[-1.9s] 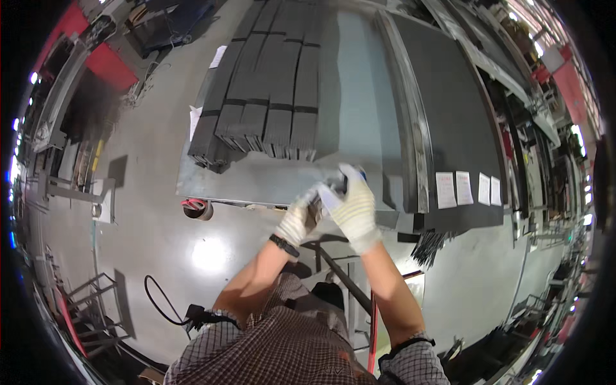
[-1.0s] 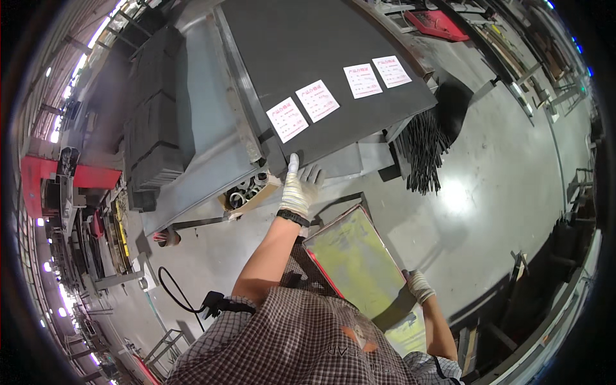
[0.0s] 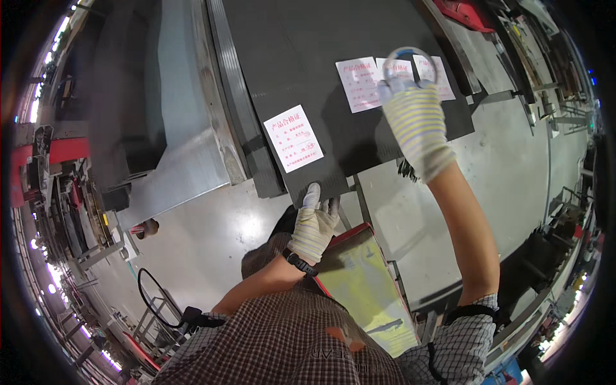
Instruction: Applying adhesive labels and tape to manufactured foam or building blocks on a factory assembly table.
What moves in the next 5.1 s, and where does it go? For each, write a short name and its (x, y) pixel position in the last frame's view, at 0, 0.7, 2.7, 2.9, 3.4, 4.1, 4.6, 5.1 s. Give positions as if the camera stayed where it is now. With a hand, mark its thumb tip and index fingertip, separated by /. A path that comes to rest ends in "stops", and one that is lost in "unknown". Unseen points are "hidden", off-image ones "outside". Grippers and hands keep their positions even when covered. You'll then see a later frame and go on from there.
black tape roll: (410, 69) (377, 196) (373, 206) (375, 187) (371, 216) (397, 206) (324, 248) (374, 208)
bundle of dark gray foam strips: (274, 91) (297, 145) (315, 166) (316, 166) (328, 198) (357, 198) (330, 185) (332, 199)
white label with red print: (293, 138) (310, 181) (328, 216) (326, 215) (348, 310) (349, 305) stops
left hand: (313, 187)/(313, 182) (314, 227)/(316, 217) (340, 242)/(330, 214) (328, 215)/(328, 198) (327, 228)/(311, 205) (346, 218)/(344, 206) (310, 246)/(309, 238) (337, 238)/(325, 213)
right hand: (400, 109)/(394, 92) (352, 213)/(359, 201) (366, 202)/(365, 205) (367, 191)/(367, 189) (353, 212)/(371, 208) (360, 237)/(391, 204) (314, 255)/(346, 214) (366, 209)/(369, 210)

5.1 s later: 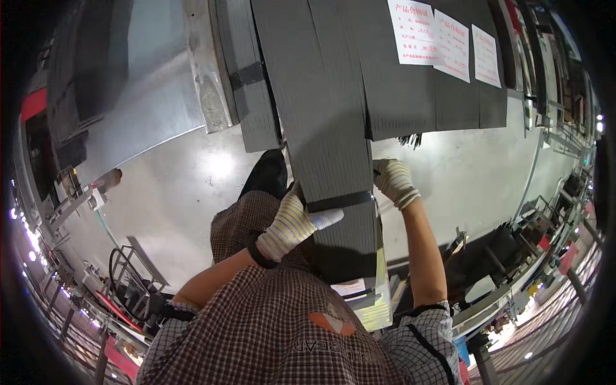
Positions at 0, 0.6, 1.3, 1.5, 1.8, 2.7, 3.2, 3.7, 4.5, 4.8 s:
black tape roll: (376, 173) (394, 181) (397, 169) (372, 182) (317, 210) (364, 185) (388, 171) (373, 246) (313, 238) (294, 235)
bundle of dark gray foam strips: (329, 154) (337, 168) (337, 168) (337, 161) (329, 156) (334, 179) (342, 239) (336, 237) (348, 222) (341, 224)
white label with red print: (348, 288) (356, 327) hidden hidden hidden hidden hidden hidden hidden hidden
left hand: (337, 207)/(322, 173) (320, 202)/(302, 173) (335, 170)/(336, 158) (314, 172)/(320, 164) (302, 219)/(299, 201) (316, 178)/(324, 174) (334, 202)/(326, 174) (291, 254)/(272, 255) (333, 185)/(341, 169) (287, 234)/(296, 216)
right hand: (367, 173)/(369, 174) (361, 197)/(368, 183) (353, 208)/(401, 172) (312, 218)/(374, 181) (305, 227)/(367, 182) (350, 188)/(380, 187) (349, 198)/(372, 179) (367, 260)/(369, 245) (320, 222)/(375, 195) (316, 225)/(376, 191)

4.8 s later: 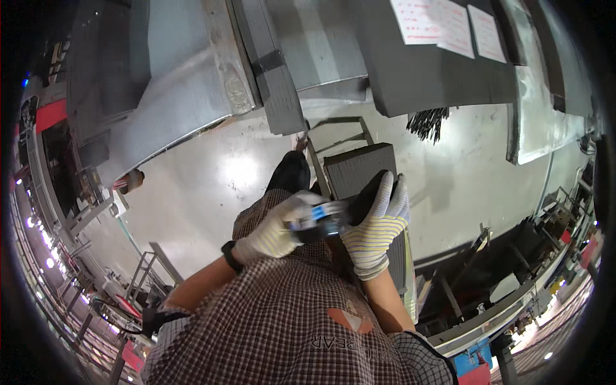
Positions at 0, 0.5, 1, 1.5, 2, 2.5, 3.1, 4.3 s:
black tape roll: (319, 221) (355, 213) (426, 169) (424, 212) (417, 249) (401, 297) (383, 260) (342, 258)
bundle of dark gray foam strips: (366, 207) (382, 210) (379, 227) (379, 227) (373, 233) (289, 191) (260, 140) (238, 160)
thin taped bundle of gray strips: (269, 63) (269, 63) (269, 63) (309, 3) outside stops
left hand: (312, 219)/(320, 203) (388, 166)/(391, 149) (362, 124)/(353, 77) (305, 10)/outside (344, 192)/(333, 161) (243, 168)/(300, 152) (263, 156)/(280, 151) (242, 154)/(262, 135)
right hand: (341, 210)/(399, 172) (357, 241)/(347, 218) (419, 169)/(419, 169) (419, 208)/(417, 208) (382, 270)/(406, 240) (349, 323)/(383, 295) (327, 280)/(355, 253) (296, 302)/(320, 255)

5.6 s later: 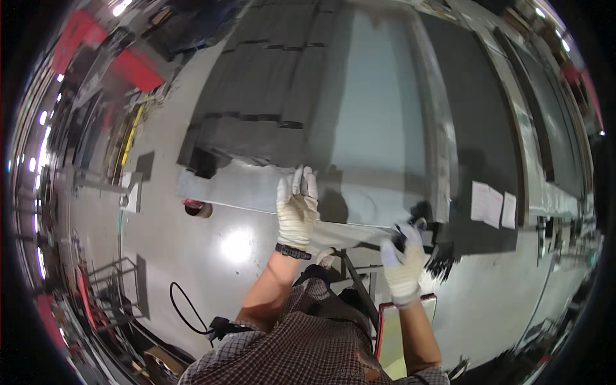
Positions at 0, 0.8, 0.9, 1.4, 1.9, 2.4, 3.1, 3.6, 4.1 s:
black tape roll: (412, 229) (454, 250) (457, 251) (471, 258) (483, 274) (476, 274) (398, 308) (477, 284) hidden
bundle of dark gray foam strips: (462, 135) (461, 149) (461, 149) (452, 176) (445, 219) (443, 240) (447, 246) (438, 248) (440, 257)
white label with red print: (479, 201) (479, 201) (479, 201) (467, 203) (458, 256) (454, 269) (456, 274) (449, 278) (447, 321)
left hand: (273, 177)/(292, 169) (438, 214)/(429, 212) (438, 213)/(428, 211) (436, 242)/(426, 236) (435, 278)/(425, 270) (411, 295)/(406, 292) (407, 306)/(412, 298) (437, 308)/(431, 288) (445, 300)/(436, 276)
right hand: (385, 244)/(399, 225) (434, 321)/(428, 330) (437, 320)/(431, 329) (463, 258)/(457, 259) (464, 286)/(468, 277) (468, 283)/(471, 283) (430, 302)/(467, 280) (464, 291)/(465, 288) (456, 297)/(463, 303)

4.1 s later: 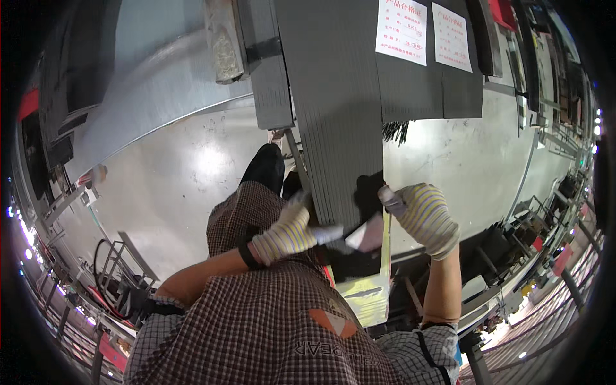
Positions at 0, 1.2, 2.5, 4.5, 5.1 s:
black tape roll: hidden hidden (393, 142) (421, 199) (389, 150)
bundle of dark gray foam strips: (339, 130) (346, 135) (343, 147) (342, 158) (338, 155)
left hand: (345, 210)/(331, 165) (315, 168)/(321, 158) (340, 177)/(342, 165) (334, 203)/(330, 176) (334, 193)/(324, 159)
right hand: (381, 195)/(398, 202) (316, 210)/(384, 173) (374, 159)/(398, 168) (391, 213)/(395, 200) (370, 166)/(386, 163)

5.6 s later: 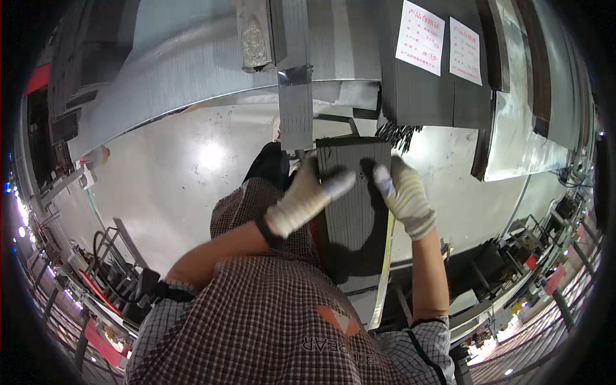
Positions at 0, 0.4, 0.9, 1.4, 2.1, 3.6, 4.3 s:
black tape roll: (408, 168) (416, 184) (404, 186) (398, 179) hidden (314, 259) (178, 21)
bundle of dark gray foam strips: (354, 221) (354, 241) (360, 232) (359, 206) (380, 204) (129, 69) hidden
left hand: (359, 181)/(351, 161) (336, 210)/(327, 185) (312, 191)/(317, 192) (356, 166)/(367, 146) (376, 169)/(392, 152) (237, 192)/(258, 182) (208, 85)/(208, 70)
right hand: (373, 172)/(386, 170) (381, 206)/(391, 183) (390, 191)/(399, 179) (324, 217)/(394, 192) (326, 231)/(330, 209) (262, 274)/(295, 242) (137, 69)/(163, 24)

